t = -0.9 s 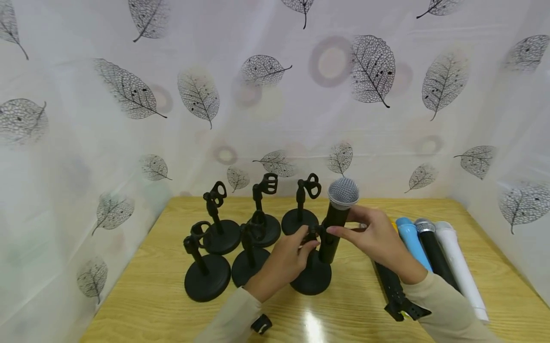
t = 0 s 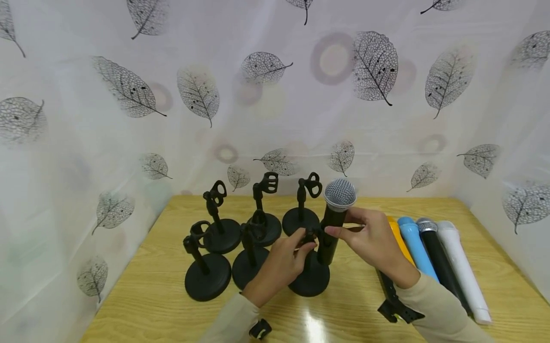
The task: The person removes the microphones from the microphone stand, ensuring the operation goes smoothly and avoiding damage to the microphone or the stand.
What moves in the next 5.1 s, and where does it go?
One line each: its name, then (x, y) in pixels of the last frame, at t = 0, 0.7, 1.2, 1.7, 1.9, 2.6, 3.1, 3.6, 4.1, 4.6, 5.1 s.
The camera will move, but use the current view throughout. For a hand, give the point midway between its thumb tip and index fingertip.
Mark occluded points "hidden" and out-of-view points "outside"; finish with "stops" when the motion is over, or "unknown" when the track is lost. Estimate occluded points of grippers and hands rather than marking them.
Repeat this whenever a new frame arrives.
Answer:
black microphone with silver mesh head: (333, 224) (335, 217) (337, 211) (339, 205) (340, 202) (342, 198) (347, 193) (351, 187) (362, 174) (389, 182) (366, 224)
right hand: (328, 225) (330, 217) (333, 212) (336, 207) (338, 204) (340, 199) (345, 193) (348, 187) (364, 169) (393, 171) (364, 207)

